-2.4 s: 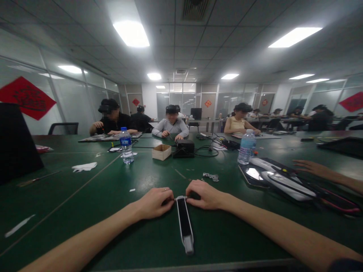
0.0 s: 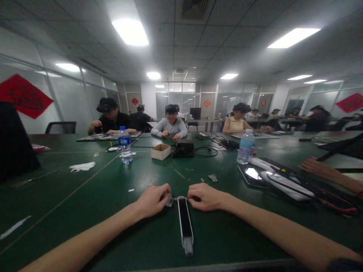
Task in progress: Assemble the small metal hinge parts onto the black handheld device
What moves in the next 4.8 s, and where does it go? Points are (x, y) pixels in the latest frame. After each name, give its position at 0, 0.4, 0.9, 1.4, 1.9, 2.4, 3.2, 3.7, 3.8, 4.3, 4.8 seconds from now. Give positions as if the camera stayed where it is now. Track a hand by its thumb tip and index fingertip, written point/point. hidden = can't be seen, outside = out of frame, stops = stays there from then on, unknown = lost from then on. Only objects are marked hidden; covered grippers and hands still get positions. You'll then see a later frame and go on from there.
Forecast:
small metal hinge plate: (213, 178) (213, 178) (211, 176) (195, 194) (195, 204) (193, 202) stops
left hand: (169, 195)/(170, 197) (171, 198)/(172, 199) (172, 204)/(174, 202) stops
right hand: (191, 201)/(192, 204) (190, 199)/(194, 199) (212, 177)/(214, 174) (199, 194)/(196, 194) (194, 198)/(191, 198) (191, 195)/(188, 192) (199, 180)/(194, 176) (195, 184)/(191, 183) (195, 184)/(194, 185) (191, 193)/(191, 196) (187, 195)/(190, 199)

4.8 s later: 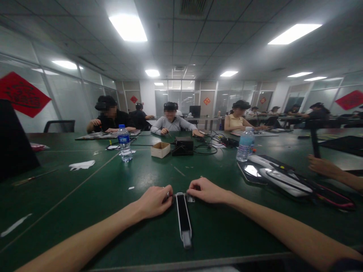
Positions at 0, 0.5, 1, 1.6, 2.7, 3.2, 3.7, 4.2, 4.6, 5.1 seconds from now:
left hand: (171, 198)/(172, 198) (171, 198)/(172, 198) (171, 198)/(172, 198) (172, 196)/(173, 194) (174, 194)/(174, 191) (174, 194)/(177, 195) (169, 192)/(173, 193) stops
right hand: (187, 192)/(190, 196) (191, 197)/(190, 197) (190, 196)/(190, 195) (201, 172)/(202, 174) (192, 182)/(188, 181) (184, 193)/(181, 193) (190, 193)/(189, 193) stops

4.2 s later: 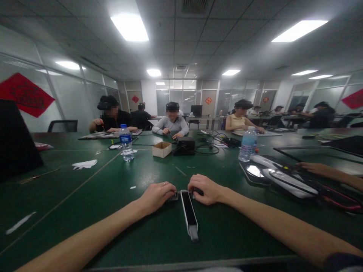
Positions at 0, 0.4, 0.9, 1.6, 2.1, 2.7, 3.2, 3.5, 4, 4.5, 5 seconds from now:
right hand: (195, 194)/(190, 194) (194, 193)/(190, 194) (194, 194)/(190, 193) (193, 194)/(190, 194) (194, 193)/(188, 188) (205, 179)/(205, 178) (198, 188)/(193, 189) (195, 194)/(193, 190) (195, 195)/(194, 193) (195, 195)/(194, 192) (194, 191)/(193, 191)

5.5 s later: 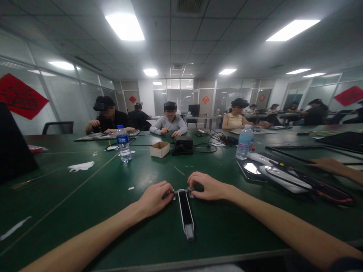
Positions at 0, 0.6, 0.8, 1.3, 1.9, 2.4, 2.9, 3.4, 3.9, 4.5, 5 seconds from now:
left hand: (172, 195)/(172, 195) (171, 195)/(173, 195) (172, 195)/(172, 195) (172, 195)/(173, 195) (172, 195)/(173, 195) (179, 198)/(178, 195) (182, 199)/(181, 198) (171, 196)/(171, 194) (173, 195)/(172, 194) stops
right hand: (193, 194)/(191, 190) (192, 193)/(191, 190) (192, 192)/(192, 191) (193, 187)/(191, 184) (205, 181)/(205, 182) (186, 195)/(184, 193) (183, 200)/(181, 200) (192, 191)/(192, 191) stops

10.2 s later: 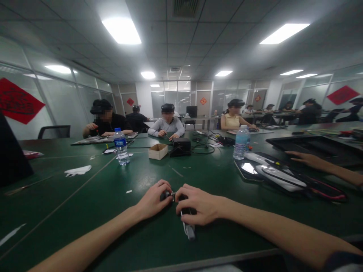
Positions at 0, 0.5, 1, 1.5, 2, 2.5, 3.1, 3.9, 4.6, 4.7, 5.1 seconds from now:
black and silver handheld device: (187, 216) (210, 162) (216, 154) stops
right hand: (181, 223)/(178, 218) (212, 166)/(206, 162) (216, 156)/(214, 153) stops

